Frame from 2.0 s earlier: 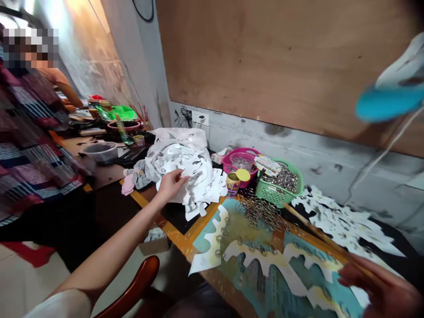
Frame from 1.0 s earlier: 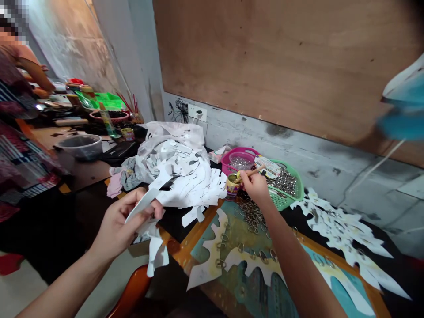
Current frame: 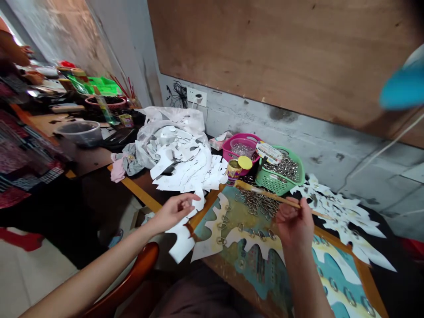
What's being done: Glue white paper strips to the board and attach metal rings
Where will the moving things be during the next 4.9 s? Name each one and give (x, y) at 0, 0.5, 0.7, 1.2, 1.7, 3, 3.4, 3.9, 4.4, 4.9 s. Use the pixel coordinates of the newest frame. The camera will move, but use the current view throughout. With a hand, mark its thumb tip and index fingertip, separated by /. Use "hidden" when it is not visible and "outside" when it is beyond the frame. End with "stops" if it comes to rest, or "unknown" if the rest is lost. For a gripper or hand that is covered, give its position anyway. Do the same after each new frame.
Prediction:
long wooden glue brush: (282, 201) (263, 213) (260, 218) (248, 220) (237, 229) hidden (222, 250) (230, 256) (231, 269) (236, 268)
white notched paper strip: (187, 221) (195, 215) (194, 218) (197, 215) (198, 218) stops
left hand: (194, 206)/(198, 201) (201, 204)/(207, 194) (198, 211)/(204, 209) (194, 230)/(200, 217) (190, 235)/(199, 220) (185, 247)/(197, 211) (185, 247)/(195, 218) (177, 249)/(187, 237) (175, 247)/(186, 238) (176, 247)/(180, 242)
right hand: (305, 196)/(292, 203) (283, 212)/(271, 214) (275, 214)/(262, 216) (246, 211)/(238, 213) (228, 219)/(225, 221) unknown

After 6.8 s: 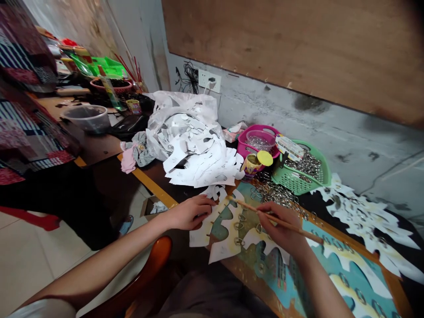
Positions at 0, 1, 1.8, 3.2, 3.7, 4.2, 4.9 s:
long wooden glue brush: (272, 218) (276, 212) (321, 201) (275, 218) (273, 229) (272, 233) (274, 221)
left hand: (207, 216)/(210, 220) (202, 216)/(209, 214) (202, 216)/(210, 212) (204, 216)/(220, 203) (203, 216)/(220, 203) unknown
right hand: (258, 213)/(257, 215) (260, 207)/(260, 212) (299, 182)/(295, 184) (258, 208)/(261, 219) (256, 216)/(259, 227) (257, 220)/(258, 232) (258, 210)/(261, 221)

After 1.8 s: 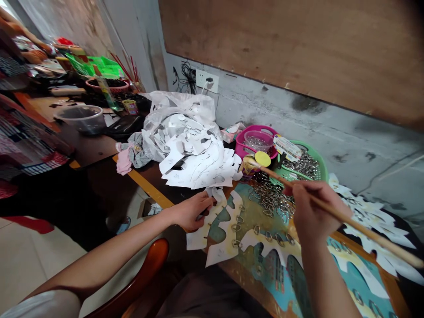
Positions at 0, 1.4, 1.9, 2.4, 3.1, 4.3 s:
long wooden glue brush: (318, 203) (272, 221) (270, 231) (269, 236) (271, 223) (270, 244)
left hand: (199, 218)/(207, 214) (201, 218)/(217, 205) (200, 218)/(217, 205) unknown
right hand: (296, 184)/(292, 185) (255, 210)/(258, 221) (253, 218)/(256, 230) (254, 222)/(256, 235) (256, 212)/(258, 223) (252, 235)/(252, 246)

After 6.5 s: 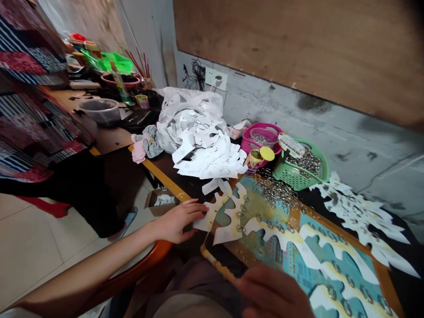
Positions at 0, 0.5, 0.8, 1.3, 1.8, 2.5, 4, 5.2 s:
long wooden glue brush: (245, 287) (305, 151) (281, 148) (294, 198) (270, 226) (263, 236) (270, 242) (272, 230)
right hand: (247, 312)/(240, 292) (288, 145)/(282, 153) (271, 145)/(269, 153) (304, 191)/(294, 195) (254, 221)/(249, 221) (249, 229)/(244, 230) (255, 233)/(249, 240) (255, 221)/(250, 225)

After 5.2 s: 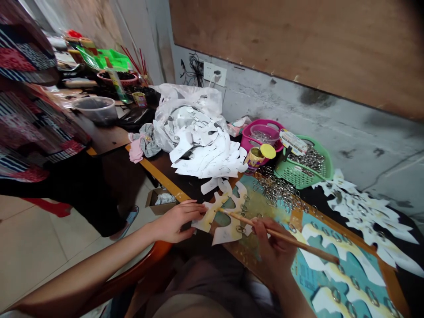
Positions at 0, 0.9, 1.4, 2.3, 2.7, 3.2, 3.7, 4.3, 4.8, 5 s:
long wooden glue brush: (273, 232) (274, 222) (263, 209) (202, 197) (190, 191) (187, 202) (185, 196) stops
pink and grey cloth rag: (142, 143) (142, 143) (137, 143) (159, 180) (163, 183) (155, 184) (152, 173) (165, 168) stops
left hand: (191, 229)/(204, 222) (199, 233)/(210, 214) (142, 151)/(132, 142) (171, 189)/(171, 187) (159, 179)/(158, 180) (173, 173)/(176, 170) (179, 166)/(179, 161) (182, 186)/(186, 177) (225, 239)/(224, 242) (224, 234)/(225, 236)
right hand: (255, 223)/(250, 226) (262, 209)/(257, 206) (267, 204)/(255, 199) (208, 205)/(195, 197) (192, 198)/(181, 186) (185, 210)/(180, 197) (209, 197)/(197, 189) (285, 197)/(282, 198) (244, 190)/(245, 190) (245, 186)/(247, 186)

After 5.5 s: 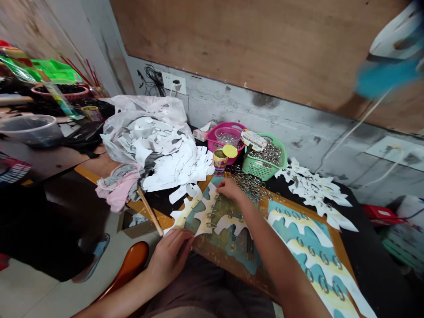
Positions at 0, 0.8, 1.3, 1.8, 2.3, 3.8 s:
notched paper strip with metal rings: (206, 212) (207, 211) (211, 206) (213, 215) (213, 216) (215, 222)
left hand: (191, 240)/(194, 239) (190, 237)/(194, 238) (190, 235)/(193, 235) (203, 243)/(203, 249) (209, 249)/(209, 250) (209, 215)/(214, 209)
right hand: (213, 189)/(215, 188) (217, 186)/(220, 186) (228, 182)/(227, 183) (216, 188)/(219, 189) (227, 205)/(226, 205) (247, 191)/(242, 191)

